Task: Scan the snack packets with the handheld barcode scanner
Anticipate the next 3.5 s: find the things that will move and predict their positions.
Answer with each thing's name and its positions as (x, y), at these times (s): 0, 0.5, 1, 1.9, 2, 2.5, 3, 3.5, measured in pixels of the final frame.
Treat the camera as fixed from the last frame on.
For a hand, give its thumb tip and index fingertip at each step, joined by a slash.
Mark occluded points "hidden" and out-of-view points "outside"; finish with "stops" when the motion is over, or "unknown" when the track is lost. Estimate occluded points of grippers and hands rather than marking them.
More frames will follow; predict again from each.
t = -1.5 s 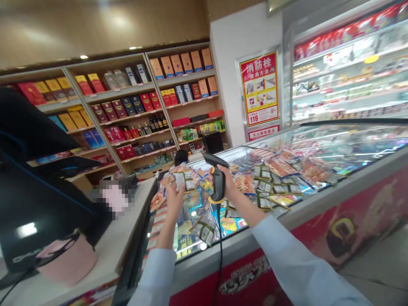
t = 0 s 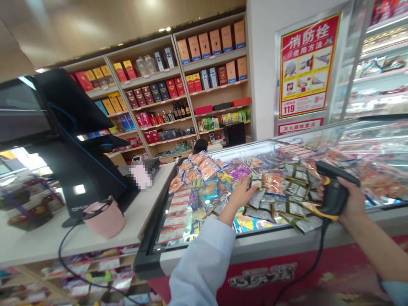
black and yellow barcode scanner: (333, 192) (293, 181) (216, 182) (212, 193) stops
small green-edged snack packet: (218, 210) (218, 210) (192, 186) (173, 177) stops
left hand: (257, 184)/(252, 175) (225, 200)/(228, 184) (201, 189)/(198, 184) (171, 174)/(172, 175) (171, 174)/(172, 175) (171, 174)/(174, 178) (170, 175)/(175, 179) (166, 176)/(171, 178)
right hand: (333, 177)/(325, 179) (289, 164)/(282, 172) (211, 169)/(210, 175) (204, 180)/(206, 185) (204, 181)/(206, 185) (205, 179)/(206, 186) (206, 179)/(207, 185) (204, 182)/(205, 187)

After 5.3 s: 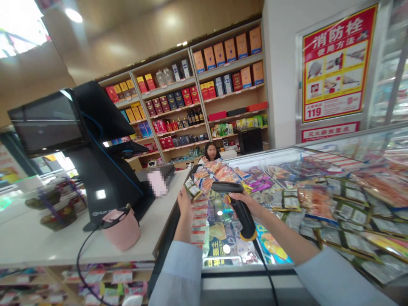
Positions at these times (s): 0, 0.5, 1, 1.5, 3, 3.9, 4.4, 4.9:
black and yellow barcode scanner: (240, 210) (240, 210) (238, 211) (239, 211) outside (335, 196) (235, 206) (234, 207)
small green-edged snack packet: (192, 189) (195, 187) (199, 189) (198, 190) (291, 192) (288, 196) stops
blue-edged orange snack packet: hidden hidden hidden hidden (206, 186) (206, 186) (194, 192) (200, 190)
left hand: (183, 186)/(189, 189) (203, 187)/(198, 183) (209, 191)/(203, 185) (209, 192)/(203, 185) (295, 194)/(284, 181) (194, 194)/(189, 185) (196, 196)/(184, 186) (198, 194)/(186, 181)
right hand: (230, 194)/(229, 199) (229, 194)/(227, 201) (224, 201)/(226, 206) (225, 200)/(228, 205) outside/(398, 208) (329, 174)/(314, 184) (230, 190)/(226, 199) (229, 192)/(226, 201)

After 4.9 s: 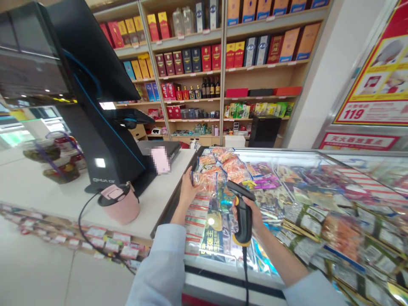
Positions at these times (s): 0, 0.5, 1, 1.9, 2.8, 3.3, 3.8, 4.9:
black and yellow barcode scanner: (243, 214) (243, 217) (243, 221) (243, 223) outside outside outside (244, 203)
blue-edged orange snack packet: (205, 180) (197, 177) (197, 174) (205, 173) (269, 194) (320, 210) (324, 213) (320, 208)
left hand: (202, 184)/(191, 167) (193, 174)/(189, 176) (200, 180)/(188, 170) (205, 183)/(199, 170) unknown
right hand: (241, 197)/(234, 204) (241, 198)/(232, 206) (240, 200)/(232, 208) (238, 203)/(231, 211) outside/(390, 246) outside outside (247, 186)/(242, 194)

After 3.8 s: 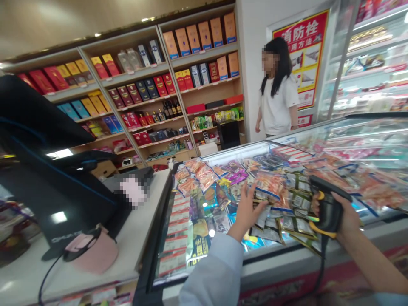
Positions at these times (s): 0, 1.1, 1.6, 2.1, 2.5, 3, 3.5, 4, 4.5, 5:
black and yellow barcode scanner: (329, 209) (210, 201) (212, 206) (212, 209) (211, 211) (211, 211) (212, 211) (211, 213) (218, 210) (308, 200)
blue-edged orange snack packet: (187, 187) (183, 187) (184, 195) (186, 199) (171, 196) (172, 194) (173, 194) (171, 192) (171, 188) (211, 176)
left hand: (266, 203)/(256, 183) (183, 195)/(176, 186) (186, 197)/(185, 196) (191, 202)/(179, 198) (172, 194)/(169, 200) (173, 196)/(168, 199) (173, 196)/(168, 199) (172, 194)/(167, 197) (171, 192)/(166, 196) (215, 178)/(204, 175)
right hand: (327, 193)/(320, 197) (208, 187)/(207, 194) (207, 191)/(206, 199) (206, 194)/(206, 201) (205, 197)/(205, 205) (205, 197)/(204, 205) (205, 197)/(205, 206) (205, 197)/(204, 206) (211, 192)/(210, 198) (308, 178)/(295, 184)

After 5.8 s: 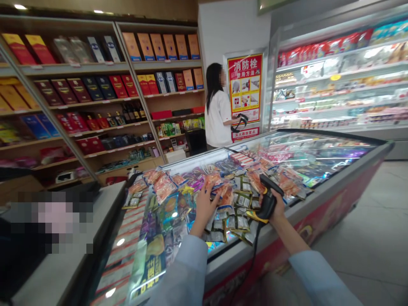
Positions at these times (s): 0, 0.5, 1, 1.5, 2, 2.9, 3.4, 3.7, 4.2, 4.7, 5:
black and yellow barcode scanner: (268, 201) (268, 201) (273, 193) (204, 194) (170, 214) (170, 214) (167, 222) (167, 222) (167, 222) (210, 202) (262, 199)
blue-edged orange snack packet: (213, 182) (217, 182) (210, 173) stops
blue-edged orange snack packet: (164, 187) (164, 187) (164, 187) (164, 187) (164, 187) (143, 198) (130, 201) (131, 202) (132, 201) (151, 196) (211, 191)
left hand: (218, 193)/(215, 183) (218, 193)/(214, 183) (197, 185)/(195, 177) (132, 197)/(133, 189) (140, 213)/(138, 205) (145, 206)/(139, 204) (134, 210)/(127, 214) (135, 211)/(128, 213) (136, 210)/(129, 212) (153, 203)/(141, 191) (208, 202)/(199, 186)
right hand: (269, 190)/(264, 193) (272, 189)/(265, 192) (280, 181)/(268, 183) (206, 182)/(200, 185) (169, 200)/(167, 208) (167, 199)/(164, 209) (161, 207)/(162, 213) (161, 207)/(162, 214) (162, 206)/(161, 215) (209, 185)/(203, 192) (265, 185)/(256, 188)

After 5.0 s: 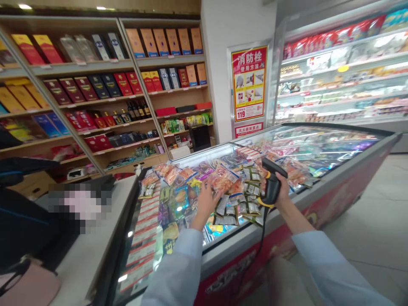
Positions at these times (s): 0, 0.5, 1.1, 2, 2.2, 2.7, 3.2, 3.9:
black and yellow barcode scanner: (272, 184) (275, 190) (235, 194) (181, 200) (180, 202) (177, 209) (178, 211) (200, 180)
small green-edged snack packet: (148, 190) (148, 190) (148, 190) (148, 190) (147, 191) (142, 199) (143, 197) (182, 195)
left hand: (220, 189)/(211, 175) (224, 198)/(212, 178) (187, 184)/(174, 168) (144, 197)/(133, 191) (151, 194)/(138, 189) (145, 204)/(139, 201) (145, 202)/(139, 198) (182, 201)/(175, 191)

